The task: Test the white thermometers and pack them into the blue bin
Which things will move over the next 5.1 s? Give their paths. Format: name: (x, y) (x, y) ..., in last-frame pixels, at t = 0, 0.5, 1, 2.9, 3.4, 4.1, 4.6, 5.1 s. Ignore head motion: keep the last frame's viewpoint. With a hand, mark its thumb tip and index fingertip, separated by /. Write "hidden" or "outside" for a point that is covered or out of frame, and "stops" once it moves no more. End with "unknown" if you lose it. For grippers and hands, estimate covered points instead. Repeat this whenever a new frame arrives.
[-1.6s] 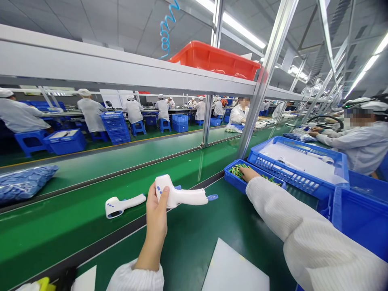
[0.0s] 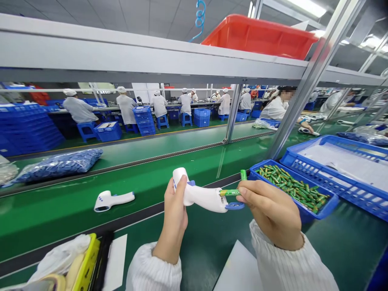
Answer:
white infrared thermometer: (198, 194) (197, 194) (200, 198) hidden hidden (202, 220) stops
white infrared thermometer: hidden hidden hidden hidden hidden (270, 227) (201, 190) (199, 189)
green battery: (244, 175) (234, 183) (235, 204) hidden hidden hidden hidden hidden
right hand: (243, 193)/(235, 195) (235, 198)/(228, 201) (248, 191)/(243, 183) unknown

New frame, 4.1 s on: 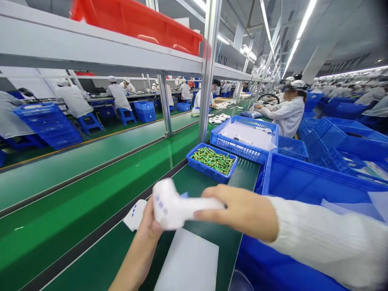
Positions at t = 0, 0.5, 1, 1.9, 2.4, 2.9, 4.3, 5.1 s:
white infrared thermometer: (179, 207) (129, 195) (134, 192) (140, 188) (144, 188) (147, 188) (132, 228) (146, 228)
green battery: hidden hidden hidden (31, 251) (131, 208) (129, 208) hidden hidden
left hand: (158, 209)/(160, 188) (100, 196)/(88, 185) (86, 198)/(87, 188) (47, 204)/(62, 199) (52, 203)/(67, 197) (62, 200)/(80, 198) (111, 219)/(105, 227) (123, 215)/(117, 208)
right hand: (216, 211)/(196, 207) (210, 161)/(210, 158) (207, 146)/(209, 147) (81, 225)/(16, 264) (93, 192)/(85, 186) (85, 230)/(38, 244) (204, 160)/(205, 157) (201, 139)/(200, 143)

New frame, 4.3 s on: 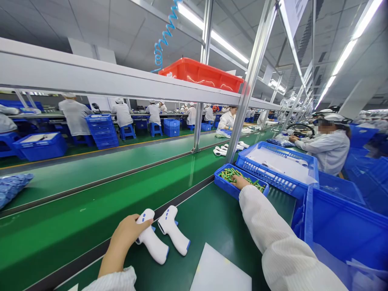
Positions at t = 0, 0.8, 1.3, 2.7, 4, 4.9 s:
white infrared thermometer: (150, 237) (161, 242) (139, 240) stops
white infrared thermometer: (219, 152) (219, 152) (219, 152) (191, 158) (156, 199) (157, 198)
left hand: (151, 218)/(144, 225) (159, 217)/(152, 209) (172, 232)/(170, 208) unknown
right hand: (231, 181)/(232, 179) (231, 161)/(230, 165) unknown

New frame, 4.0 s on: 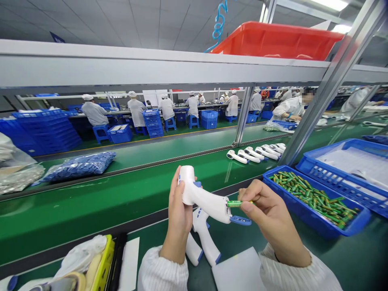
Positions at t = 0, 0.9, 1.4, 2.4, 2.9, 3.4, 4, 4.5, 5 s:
white infrared thermometer: (202, 196) (204, 196) (207, 198) (206, 195) (227, 226) (223, 226) stops
white infrared thermometer: (236, 157) (236, 157) (236, 157) (236, 157) (236, 157) (202, 169) (303, 255) hidden hidden
white infrared thermometer: (247, 155) (247, 155) (247, 155) (247, 155) (247, 155) (213, 167) (323, 252) (312, 231) (312, 231)
white infrared thermometer: (264, 152) (264, 152) (264, 152) (264, 152) (264, 152) (264, 152) (264, 152) (215, 166) (213, 163)
green battery: hidden (239, 199) (235, 207) hidden hidden hidden hidden hidden hidden
left hand: (182, 179)/(178, 168) (184, 179)/(178, 168) (187, 180)/(182, 169) (191, 186)/(184, 173) (225, 218)/(221, 197) (218, 214)/(220, 203) (212, 211)/(215, 202) (212, 211)/(215, 200) (204, 196)/(200, 187)
right hand: (243, 201)/(248, 206) (241, 208)/(244, 216) (255, 207)/(244, 213) (228, 193)/(228, 192) (209, 169)/(212, 167) (208, 175)/(213, 178) (316, 280)/(324, 280) (220, 176)/(223, 172) (215, 169)/(214, 170)

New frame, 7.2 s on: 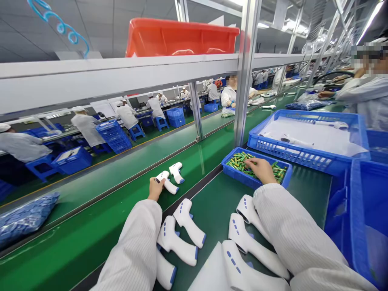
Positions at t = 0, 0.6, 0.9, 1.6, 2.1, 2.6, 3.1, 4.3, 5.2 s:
white infrared thermometer: (167, 182) (160, 212) (165, 212) (165, 213) (157, 219) (187, 211) (202, 207) stops
white infrared thermometer: (156, 183) (120, 265) stops
white infrared thermometer: (176, 172) (176, 172) (176, 172) (176, 172) (176, 172) (176, 172) (125, 203) (136, 232) (152, 221)
green battery: hidden hidden (196, 229) (180, 236) hidden hidden hidden hidden hidden
green battery: hidden hidden hidden hidden hidden hidden hidden (202, 235) (193, 234)
left hand: (164, 175)/(160, 173) (143, 209)/(141, 194) (148, 209)/(145, 194) (151, 210)/(146, 194) (153, 217)/(138, 200) unknown
right hand: (245, 160)/(245, 164) (194, 244)/(188, 251) (196, 233)/(178, 227) (186, 246)/(189, 239) (186, 216)/(187, 213) (243, 168)/(245, 164) (244, 169)/(244, 168) (177, 254)/(196, 247) (175, 239)/(190, 236)

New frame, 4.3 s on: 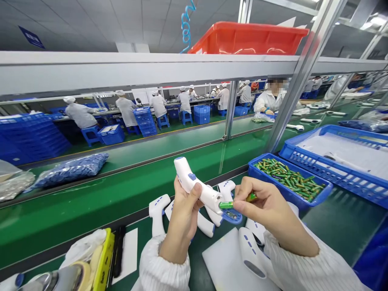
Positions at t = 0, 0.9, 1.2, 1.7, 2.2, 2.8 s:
white infrared thermometer: (195, 184) (198, 185) (199, 187) (200, 184) (234, 173) (243, 183)
green battery: (251, 197) (238, 198) hidden hidden hidden hidden
left hand: (200, 179)/(190, 177) (208, 182)/(187, 175) (204, 180)/(195, 178) (210, 184)/(179, 169) (175, 189)/(168, 180) (160, 200)/(152, 195)
right hand: (231, 203)/(242, 206) (224, 198)/(234, 200) (235, 214)/(214, 198) (225, 188)/(225, 188) (238, 186)/(238, 181) (270, 173)/(273, 170)

